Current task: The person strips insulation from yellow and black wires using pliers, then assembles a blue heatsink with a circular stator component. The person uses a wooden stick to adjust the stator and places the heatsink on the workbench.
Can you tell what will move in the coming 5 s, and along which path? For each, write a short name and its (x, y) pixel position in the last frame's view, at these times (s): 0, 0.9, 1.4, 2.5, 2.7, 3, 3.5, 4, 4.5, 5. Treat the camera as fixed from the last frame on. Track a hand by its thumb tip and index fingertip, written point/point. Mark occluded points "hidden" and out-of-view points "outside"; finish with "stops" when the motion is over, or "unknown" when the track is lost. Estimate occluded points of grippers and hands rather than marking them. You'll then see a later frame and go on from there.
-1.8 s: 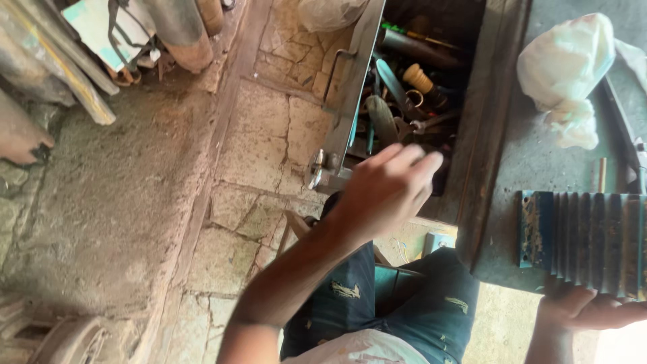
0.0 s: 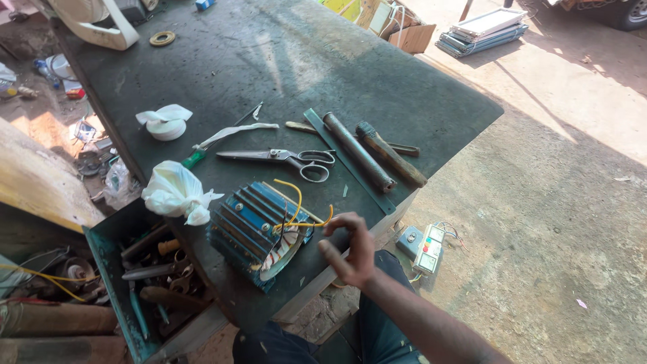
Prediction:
red-handled pliers: hidden (351, 341) (361, 267) (357, 241) (357, 241) (352, 240) (354, 239) (352, 236) stops
yellow wire: (313, 224) (313, 224) (313, 224) (334, 230) (335, 230) (335, 235) (338, 235) (335, 234) (321, 232) (328, 234)
right hand: (322, 246)/(332, 226) (352, 360)/(338, 346) (378, 298)/(344, 305) (355, 268)/(347, 258) (354, 266)/(342, 245) (353, 264)/(339, 239) (354, 261)/(350, 245) (350, 263)/(345, 235) (339, 252)/(330, 200) (352, 267)/(335, 218)

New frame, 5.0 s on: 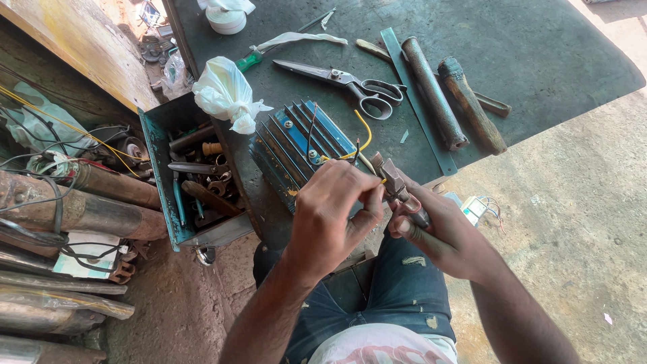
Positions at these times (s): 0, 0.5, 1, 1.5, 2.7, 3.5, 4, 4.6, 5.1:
red-handled pliers: (398, 189) (399, 192) (390, 190) (392, 182) (390, 180) (385, 177) stops
yellow wire: (381, 182) (381, 183) (372, 189) (375, 177) (372, 172) (369, 170) (369, 169) (371, 172) (370, 177)
left hand: (383, 194)/(377, 184) (385, 195)/(375, 183) (384, 198)/(374, 180) (384, 190)/(359, 192) (371, 178)/(368, 171) (362, 172)/(366, 174) (361, 170)/(367, 171) (366, 175)/(365, 169) (393, 188)/(369, 178)
right hand: (394, 223)/(388, 168) (398, 223)/(398, 178) (397, 222)/(384, 182) (398, 218)/(385, 213) (385, 215)/(377, 189) (376, 204)/(369, 156) (378, 204)/(375, 167) (384, 207)/(382, 171) (381, 200)/(381, 179)

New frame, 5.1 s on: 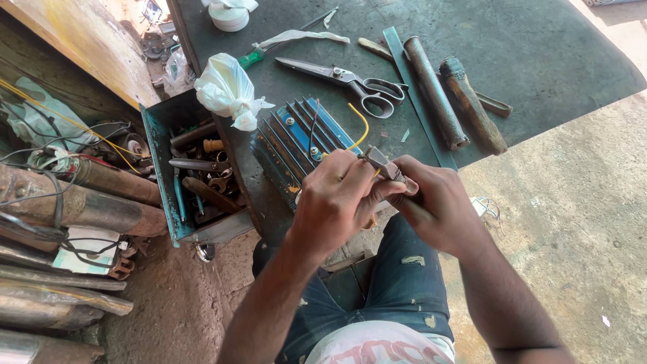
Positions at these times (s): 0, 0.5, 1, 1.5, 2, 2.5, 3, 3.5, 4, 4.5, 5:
red-handled pliers: (390, 172) (382, 160) (431, 173) (451, 179) (436, 179) (411, 174) (413, 169) (412, 166) (399, 162) (397, 158) (400, 164)
yellow wire: (376, 174) (374, 162) (377, 201) (382, 178) (382, 178) (382, 178) (382, 178) hidden hidden hidden hidden
yellow wire: (366, 129) (366, 129) (366, 129) (366, 129) (376, 113) (398, 151) (396, 165) (397, 162) (393, 159) (360, 163) (376, 162)
left hand: (399, 185)/(375, 174) (387, 167)/(360, 182) (397, 203)/(373, 208) (355, 155)/(350, 161) (381, 137)/(364, 137) (390, 170)/(392, 158) (383, 181)/(391, 169) (402, 180)/(392, 157) (382, 165)/(388, 171) (379, 163)/(381, 165) (381, 172)/(377, 165)
right hand: (386, 197)/(387, 177) (378, 187)/(371, 192) (413, 188)/(392, 179) (435, 192)/(412, 183) (422, 197)/(405, 184) (397, 196)/(390, 179) (398, 193)/(395, 173) (398, 187)/(400, 171) (373, 171)/(381, 109) (378, 178)/(377, 138) (385, 191)/(389, 128)

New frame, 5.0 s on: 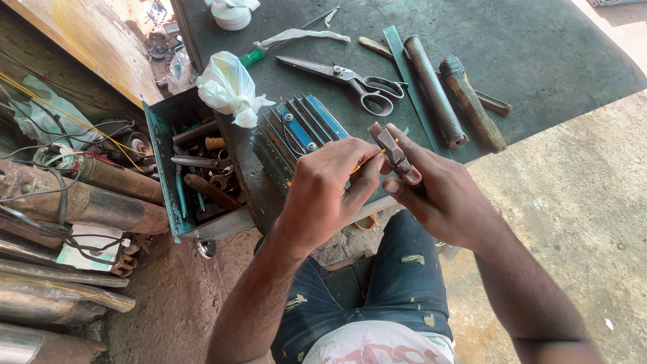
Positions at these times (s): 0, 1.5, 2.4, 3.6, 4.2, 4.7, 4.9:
left hand: (379, 165)/(375, 158) (395, 169)/(373, 154) (383, 176)/(369, 163) (374, 162)/(352, 162) (377, 162)/(349, 165) (376, 155)/(368, 144) (368, 148)/(368, 139)
right hand: (383, 184)/(386, 122) (389, 187)/(380, 148) (391, 180)/(387, 126) (379, 187)/(369, 171) (381, 187)/(366, 161) (377, 184)/(370, 162) (372, 177)/(370, 145)

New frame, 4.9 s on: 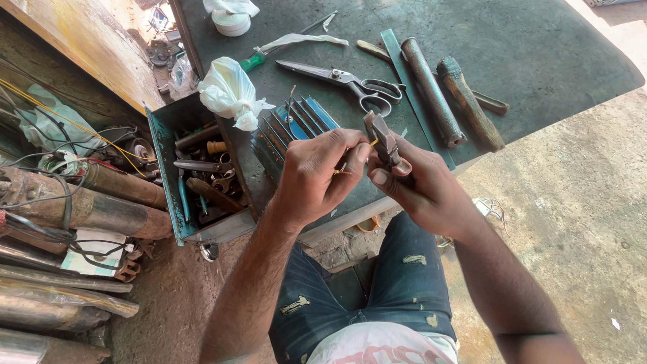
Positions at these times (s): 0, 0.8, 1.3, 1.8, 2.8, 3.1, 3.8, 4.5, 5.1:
red-handled pliers: (387, 150) (387, 145) (389, 145) (382, 139) (400, 136) (417, 152) (410, 186) (400, 223) (396, 190)
yellow wire: (372, 144) (371, 136) (371, 137) (366, 135) (369, 166) (359, 133) stops
black wire: hidden hidden hidden hidden hidden (334, 160) (334, 160) (349, 189) (371, 175)
left hand: (367, 147)/(366, 138) (368, 147)/(363, 135) (370, 150)/(366, 137) (360, 136)/(360, 132) (377, 168)/(351, 167) (324, 183)/(299, 138) (290, 152)/(276, 132) (356, 189)/(355, 181) (376, 185)/(371, 153)
right hand: (371, 176)/(368, 144) (376, 175)/(368, 142) (378, 170)/(379, 123) (367, 164)/(368, 104) (390, 161)/(374, 132) (406, 171)/(388, 152) (402, 204)/(385, 185) (400, 247)/(370, 216) (387, 214)/(380, 188)

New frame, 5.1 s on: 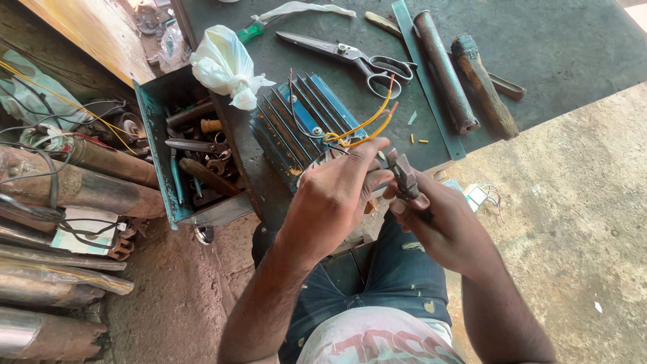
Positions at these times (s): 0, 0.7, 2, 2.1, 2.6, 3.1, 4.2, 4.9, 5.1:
red-handled pliers: (404, 181) (402, 167) (392, 167) (392, 167) (391, 167) (374, 153) (381, 160) (405, 140) (400, 156)
black wire: (384, 167) (384, 163) (373, 167) (373, 167) (369, 164) (351, 150) (355, 159) (361, 155) (363, 158)
left hand: (386, 176)/(383, 142) (384, 172)/(378, 155) (374, 176)/(368, 167) (374, 176)/(369, 167) (365, 168)/(368, 160) (352, 157)/(364, 168) (379, 178)/(358, 159) (368, 160)/(344, 170) (369, 163)/(348, 168)
right hand: (394, 207)/(387, 179) (385, 186)/(390, 143) (380, 192)/(378, 138) (380, 192)/(381, 136) (374, 187)/(374, 130) (366, 167)/(366, 111) (383, 184)/(379, 129) (393, 166)/(381, 153) (389, 184)/(378, 165)

